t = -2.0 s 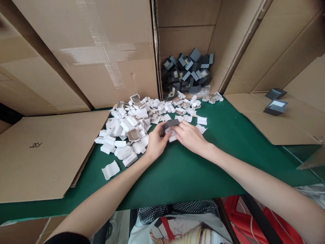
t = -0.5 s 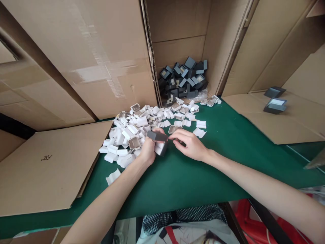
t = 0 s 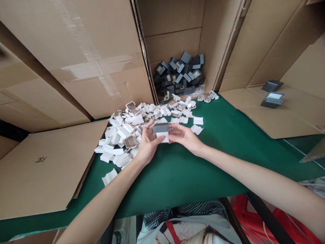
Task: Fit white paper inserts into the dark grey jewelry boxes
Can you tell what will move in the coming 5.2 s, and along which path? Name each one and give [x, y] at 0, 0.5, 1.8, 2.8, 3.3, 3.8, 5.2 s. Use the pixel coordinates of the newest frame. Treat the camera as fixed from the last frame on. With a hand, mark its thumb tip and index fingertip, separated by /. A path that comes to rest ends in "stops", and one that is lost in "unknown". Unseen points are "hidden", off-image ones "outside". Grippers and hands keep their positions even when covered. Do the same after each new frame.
dark grey jewelry box: [161, 131] [162, 127] [162, 133] [205, 99] hidden hidden [248, 108]
white paper insert: [162, 138] [167, 132] [167, 141] [204, 104] hidden hidden [245, 111]
left hand: [165, 137]/[155, 123] [162, 133]/[162, 132] [167, 136]/[168, 135] [171, 146]/[173, 127] [172, 151]/[178, 144] [173, 151]/[179, 146] [157, 134]/[158, 128]
right hand: [168, 137]/[167, 128] [169, 135]/[172, 128] [164, 143]/[168, 136] [211, 100]/[208, 99] unknown

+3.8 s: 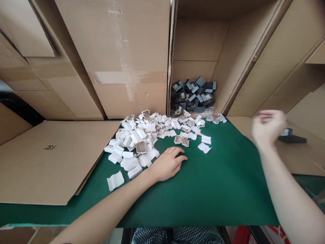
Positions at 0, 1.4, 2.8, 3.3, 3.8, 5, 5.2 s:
dark grey jewelry box: hidden [174, 159] [181, 154] stops
left hand: [181, 163]/[187, 160] [170, 144]/[171, 138] [178, 149]/[178, 143] [179, 149]/[179, 145] [185, 163]/[184, 144] [180, 157]/[183, 146] [179, 157]/[182, 147]
right hand: [259, 118]/[260, 111] [182, 170]/[178, 171] [183, 165]/[179, 164] [186, 155]/[185, 153] [186, 154]/[184, 156] [185, 151]/[181, 152] [184, 151]/[182, 152]

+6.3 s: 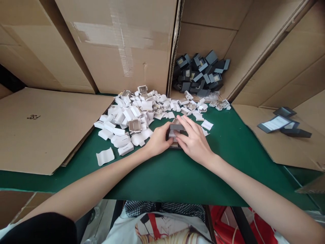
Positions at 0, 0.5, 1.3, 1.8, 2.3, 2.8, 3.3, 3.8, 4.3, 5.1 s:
dark grey jewelry box: [176, 136] [176, 136] [168, 130] [168, 130] [168, 130] [167, 130] [165, 134] stops
white paper insert: [174, 134] [174, 134] [168, 131] [168, 131] [167, 131] [167, 131] [165, 133] stops
white paper insert: hidden hidden hidden hidden hidden hidden hidden hidden [126, 106] [154, 117]
left hand: [172, 138]/[178, 126] [173, 138]/[176, 128] [165, 133]/[169, 121] [168, 132]/[168, 119] [168, 131]/[167, 118] [166, 128]/[167, 115] [145, 122]/[150, 130] [121, 108]/[125, 105] [132, 109]/[133, 104] [153, 115]/[143, 97]
right hand: [178, 137]/[175, 135] [179, 135]/[177, 135] [193, 126]/[189, 127] [200, 119]/[195, 130] [221, 113]/[214, 119] [225, 114]/[233, 115] [199, 120]/[197, 118] [198, 122]/[195, 122] [197, 123]/[193, 124] [167, 133]/[167, 117]

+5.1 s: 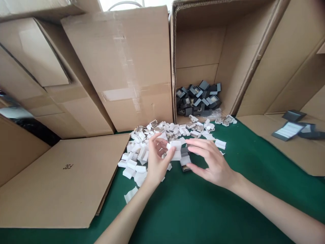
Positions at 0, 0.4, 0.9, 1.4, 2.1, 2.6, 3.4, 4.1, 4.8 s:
white paper insert: [175, 149] [183, 152] [168, 142] [175, 145] [173, 145] [181, 147] [197, 140] [195, 163] [189, 164]
left hand: [174, 148]/[162, 134] [177, 148]/[175, 142] [165, 143]/[170, 130] [171, 149]/[173, 144] [171, 150]/[174, 138] [176, 155]/[178, 131] [184, 163]/[181, 141] [185, 162]/[180, 142] [178, 159]/[186, 145]
right hand: [190, 163]/[188, 150] [188, 159]/[181, 143] [169, 152]/[168, 132] [175, 154]/[177, 137] [176, 153]/[175, 140] [180, 155]/[180, 145] [198, 142]/[197, 139] [191, 165]/[195, 161] [188, 160]/[193, 164]

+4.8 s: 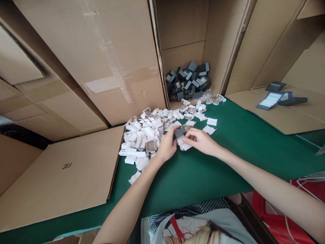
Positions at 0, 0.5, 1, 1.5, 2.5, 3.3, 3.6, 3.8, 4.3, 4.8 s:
white paper insert: [184, 143] [180, 146] [177, 143] [178, 140] [177, 141] [177, 143] [177, 143] [178, 142] [178, 146] [179, 146]
left hand: [173, 141]/[179, 126] [173, 137]/[176, 134] [178, 149]/[174, 148] [178, 149]/[177, 145] [174, 147]/[175, 147] [174, 148]/[175, 149] [170, 143]/[172, 142] [173, 145]/[173, 142] [174, 145]/[175, 143] [176, 146]/[176, 143]
right hand: [183, 139]/[187, 143] [183, 149]/[181, 146] [181, 148]/[179, 145] [184, 145]/[181, 143] [183, 146]/[183, 148] [183, 145]/[182, 147] [183, 140]/[183, 141] [181, 142]/[182, 143] [179, 143]/[184, 144] [180, 144]/[178, 143]

